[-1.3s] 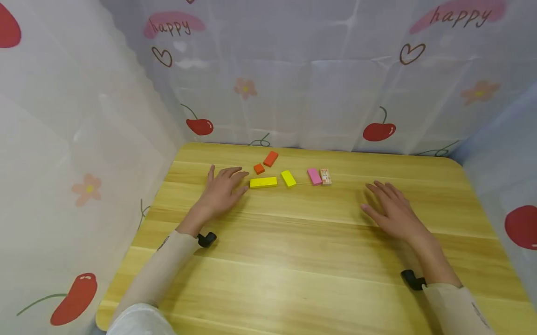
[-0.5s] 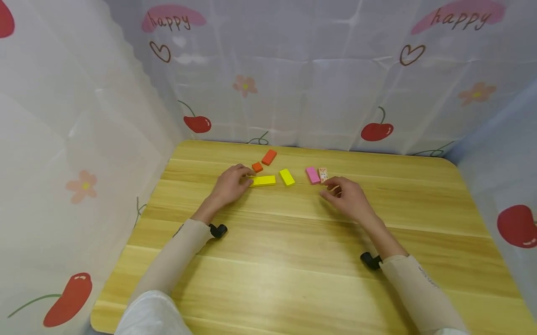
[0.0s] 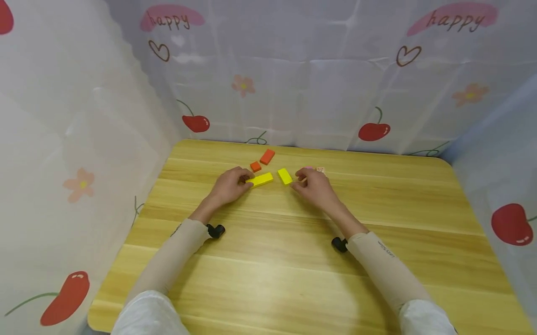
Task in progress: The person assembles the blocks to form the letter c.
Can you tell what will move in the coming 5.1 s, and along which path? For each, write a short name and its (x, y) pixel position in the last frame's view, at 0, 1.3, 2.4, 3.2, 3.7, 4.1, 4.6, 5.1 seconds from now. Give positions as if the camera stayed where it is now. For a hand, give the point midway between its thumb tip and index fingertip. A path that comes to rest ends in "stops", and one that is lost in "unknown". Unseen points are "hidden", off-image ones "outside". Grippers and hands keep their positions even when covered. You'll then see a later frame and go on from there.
long yellow block: (261, 180) (260, 192) (260, 198) stops
short yellow block: (284, 176) (286, 190) (293, 214) (289, 224) (284, 229) (280, 229) (277, 227) (276, 226)
left hand: (256, 181) (262, 192) (264, 198) stops
right hand: (296, 181) (292, 191) (300, 215) (294, 227) (288, 233) (283, 234) stops

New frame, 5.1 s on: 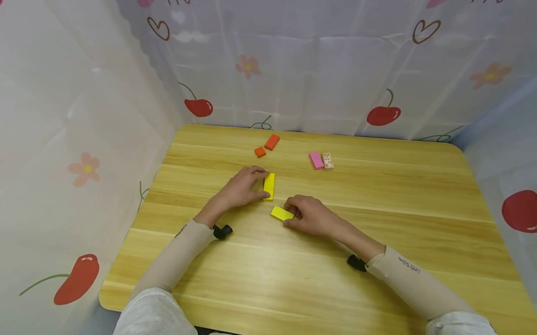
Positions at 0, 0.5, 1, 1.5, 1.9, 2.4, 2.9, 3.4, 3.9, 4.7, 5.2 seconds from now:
right hand: (287, 219) (282, 218) (281, 217) (280, 218) (280, 219) (279, 220) (280, 220) (279, 220) (279, 220) (284, 213) (304, 192)

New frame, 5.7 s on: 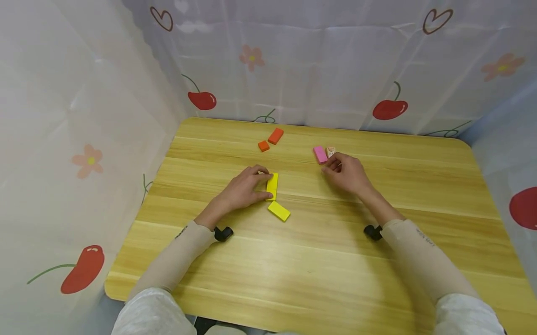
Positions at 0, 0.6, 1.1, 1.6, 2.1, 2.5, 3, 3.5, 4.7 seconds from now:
pink block: (321, 154) (321, 154) (320, 154) (316, 155) (313, 154) (312, 155) (311, 154) (307, 154) (301, 155)
right hand: (327, 168) (332, 160) (326, 158) (323, 158) (320, 156) (319, 156) (317, 153) (313, 153) (307, 154)

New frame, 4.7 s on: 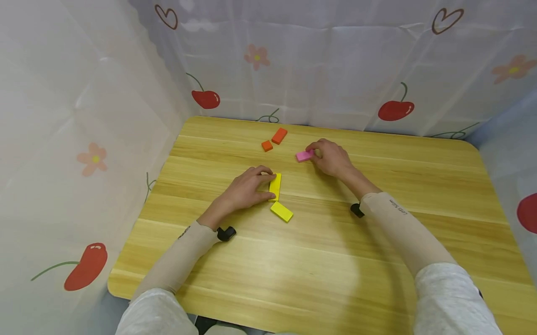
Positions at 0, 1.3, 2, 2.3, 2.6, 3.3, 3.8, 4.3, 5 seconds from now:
pink block: (305, 155) (297, 158) (296, 160) (295, 161) (294, 162) (291, 162) (289, 164) stops
right hand: (311, 154) (303, 157) (301, 158) (300, 159) (299, 159) (295, 161) stops

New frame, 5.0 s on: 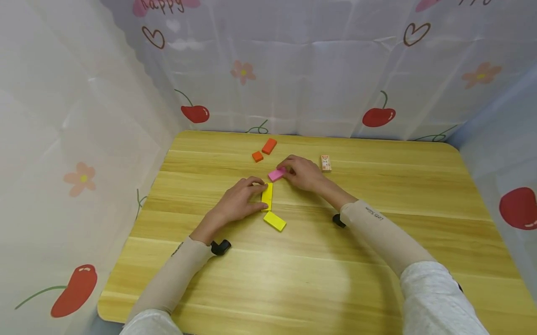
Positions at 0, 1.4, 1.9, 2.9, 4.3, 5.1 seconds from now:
right hand: (282, 172) (281, 174) (282, 173) (283, 173) (329, 163) (331, 160)

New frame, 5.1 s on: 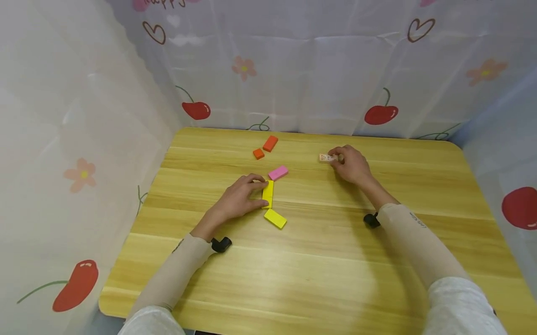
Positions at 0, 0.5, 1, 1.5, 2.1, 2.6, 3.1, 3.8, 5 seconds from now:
white patterned block: (327, 158) (326, 158) (322, 159) (314, 160) (309, 161) (306, 162) (302, 163) (298, 165) (295, 166)
right hand: (333, 158) (332, 157) (327, 157) (320, 160) (313, 161) (310, 162) (307, 163) (303, 165) (300, 166)

